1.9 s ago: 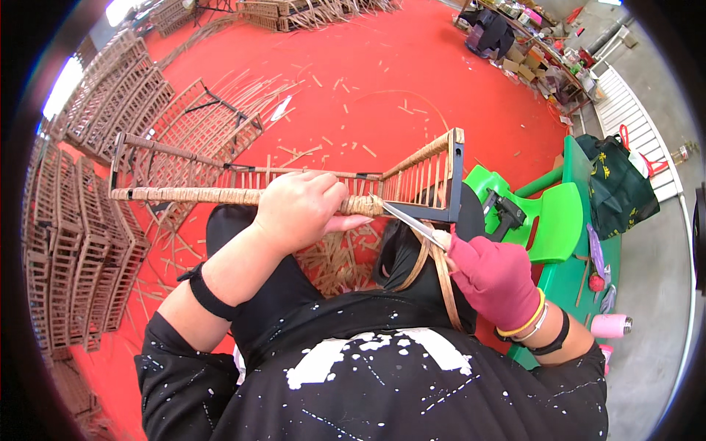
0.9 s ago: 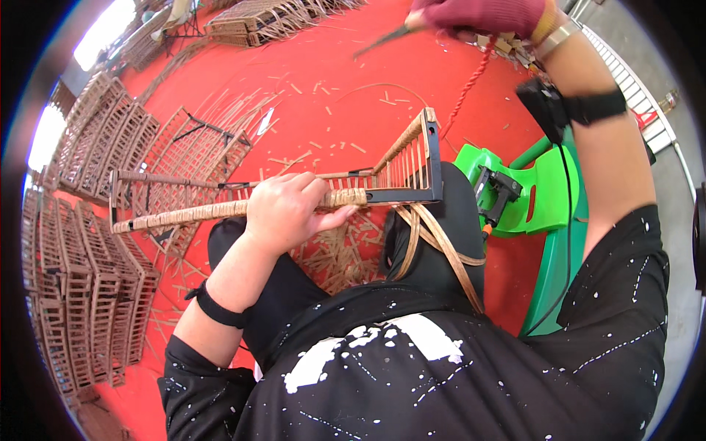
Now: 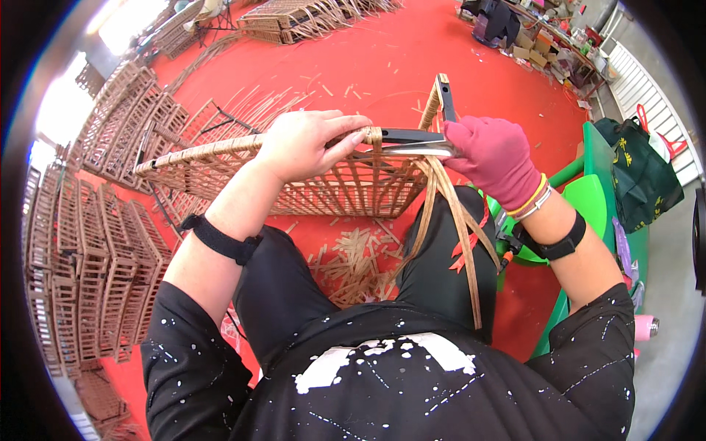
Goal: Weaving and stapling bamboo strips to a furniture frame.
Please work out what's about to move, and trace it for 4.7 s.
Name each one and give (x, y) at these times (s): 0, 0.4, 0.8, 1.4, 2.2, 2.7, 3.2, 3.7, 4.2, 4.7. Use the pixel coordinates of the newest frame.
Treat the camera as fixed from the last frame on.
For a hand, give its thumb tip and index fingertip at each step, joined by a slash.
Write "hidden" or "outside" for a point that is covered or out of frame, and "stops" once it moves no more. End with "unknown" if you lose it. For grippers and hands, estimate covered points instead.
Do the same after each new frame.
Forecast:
woven bamboo furniture frame: (309, 171) (315, 170) (311, 173) (312, 164) (297, 191) (292, 198) (286, 194) (275, 197) (271, 203) (277, 202)
metal weaving tool with red cord: (414, 150) (398, 140) (405, 147) (404, 137) (410, 203) (395, 205) (398, 206) (387, 231) (388, 253) (404, 160)
left hand: (360, 137)/(363, 125) (352, 153)/(364, 117) (356, 153)/(361, 119) (358, 140)/(360, 112) (350, 208)/(361, 180) (352, 205)/(357, 179) (351, 197)/(326, 164) (371, 192)/(329, 169) (369, 191)/(327, 172) (366, 204)/(324, 183)
right hand: (446, 155)/(453, 135) (423, 139)/(419, 122) (445, 146)/(430, 125) (435, 143)/(424, 113) (447, 211)/(438, 187) (437, 223)/(425, 207) (421, 233)/(410, 206) (386, 259)/(382, 212) (383, 334)/(386, 248) (422, 101)/(439, 137)

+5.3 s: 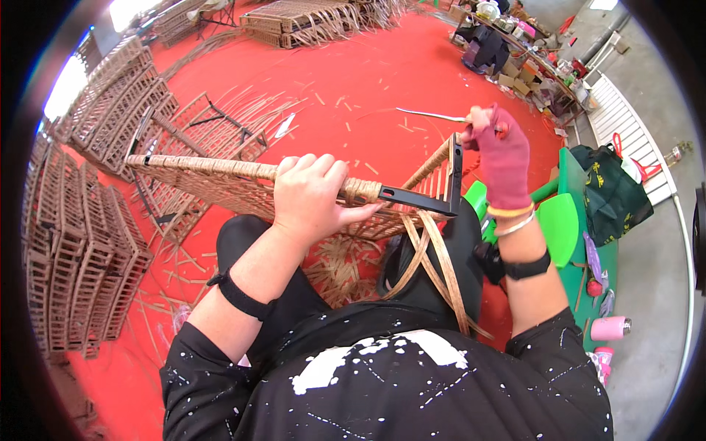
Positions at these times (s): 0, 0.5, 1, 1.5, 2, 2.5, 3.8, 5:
woven bamboo furniture frame: (296, 190) (311, 188) (319, 189) (319, 191) (317, 194) (313, 193) (345, 207) (307, 196)
metal weaving tool with red cord: (447, 117) (415, 169) (415, 185) (417, 184) (420, 172) (417, 172) (573, 315) (566, 310)
left hand: (373, 204)/(338, 180) (375, 189)/(361, 188) (369, 188)/(357, 199) (363, 182)/(350, 198) outside/(522, 417) (288, 182)/(302, 253) (330, 224)/(308, 196) (356, 208)/(326, 195)
right hand: (472, 113)/(470, 125) (433, 172)/(439, 177) (426, 181)/(443, 195) (423, 179)/(439, 194) (427, 167)/(437, 181) (424, 165)/(436, 181) (590, 308)/(589, 306) (433, 192)/(430, 180)

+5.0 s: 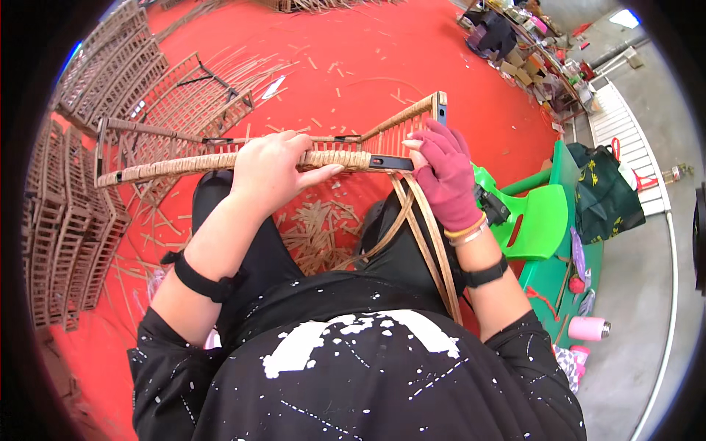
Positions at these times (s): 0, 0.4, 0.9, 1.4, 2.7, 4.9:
woven bamboo furniture frame: (281, 154) (284, 159) (277, 155) (279, 155) (319, 169) (321, 172)
long flat bamboo strip: hidden (395, 231) (384, 226) (421, 211) hidden hidden
left hand: (333, 170)/(302, 154) (333, 177)/(301, 162) (354, 182)/(345, 165) (358, 179)/(347, 164) (332, 333)/(368, 320) unknown
right hand: (417, 160)/(415, 147) (413, 234)/(400, 215) (409, 202)/(395, 183) (428, 213)/(433, 203) (410, 234)/(413, 216) (408, 237)/(411, 221)

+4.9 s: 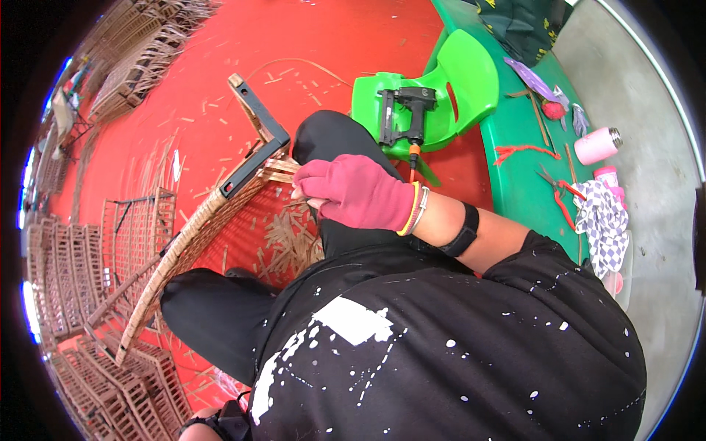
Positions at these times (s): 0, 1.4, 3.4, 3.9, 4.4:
woven bamboo furniture frame: (201, 229) (188, 239) (191, 234) (189, 232) (183, 237)
long flat bamboo strip: hidden (313, 207) (342, 174) (331, 210) (373, 260)
right hand: (320, 206)/(307, 194) (360, 191)/(337, 177) (338, 160)/(332, 143) (352, 292)/(307, 206) (312, 207)/(268, 204)

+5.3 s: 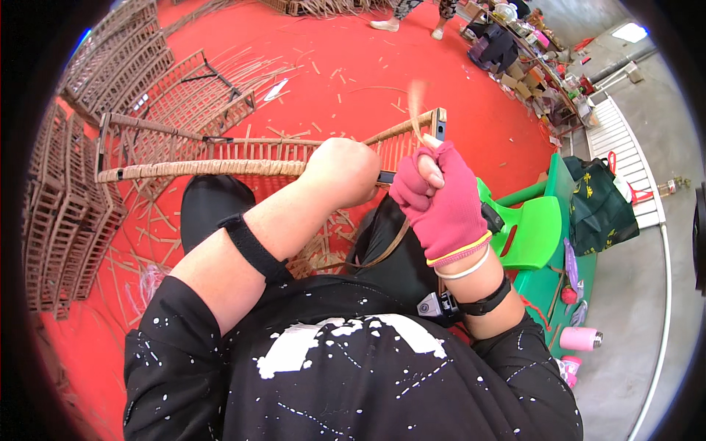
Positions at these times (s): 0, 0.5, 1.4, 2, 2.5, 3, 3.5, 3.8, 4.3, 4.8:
woven bamboo furniture frame: (276, 158) (275, 157) (278, 155) (271, 157) (301, 159) (283, 161) (277, 157) (272, 159) (273, 156) (282, 154)
long flat bamboo strip: (417, 127) (386, 115) (387, 148) (413, 104) (393, 159) (385, 169) (394, 188) (399, 199) (409, 155) (383, 161)
left hand: (367, 189)/(356, 177) (376, 197)/(358, 181) (386, 184)/(385, 163) (380, 183)/(368, 167) (385, 178)/(377, 171) (385, 183)/(377, 170) (395, 159)/(375, 162) (387, 150)/(365, 157) (383, 148)/(367, 148) (379, 158)/(374, 143)
right hand: (433, 136)/(443, 182) (427, 112)/(447, 161) (396, 95)/(399, 108) (426, 118)/(412, 120) (380, 229)/(377, 212) (373, 222)/(375, 207) (402, 217)/(401, 227) (404, 214)/(402, 231) (418, 144)/(434, 141) (386, 131)/(394, 128)

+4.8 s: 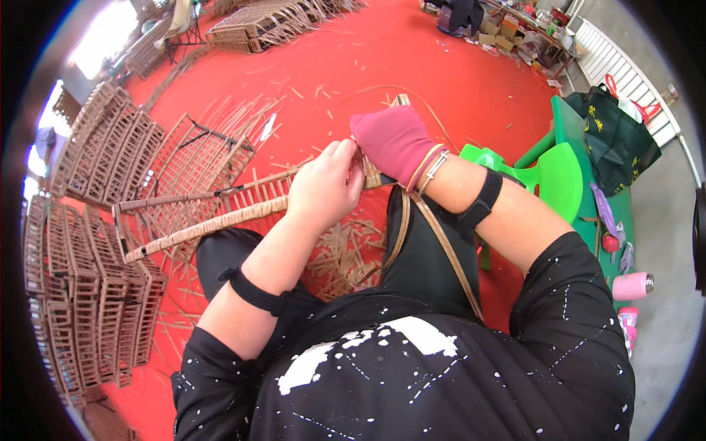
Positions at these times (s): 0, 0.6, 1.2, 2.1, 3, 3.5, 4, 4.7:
woven bamboo furniture frame: (270, 196) (268, 197) (277, 197) (274, 196) (278, 193) (282, 191) stops
long flat bamboo strip: (370, 168) (373, 172) (387, 143) (402, 203) (397, 116) (393, 108) (382, 147) (364, 131)
left hand: (360, 168)/(351, 155) (375, 192)/(374, 172) (379, 191)/(375, 181) (374, 195)/(371, 175) (373, 191)/(375, 169) (379, 189)/(380, 164) (381, 187)/(380, 182) (374, 184)/(372, 173)
right hand: (362, 139)/(368, 132) (371, 151)/(371, 144) (397, 228)/(392, 192) (414, 226)/(415, 243) (375, 108)/(357, 104) (335, 115)/(334, 141) (400, 217)/(404, 207) (381, 193)/(380, 204)

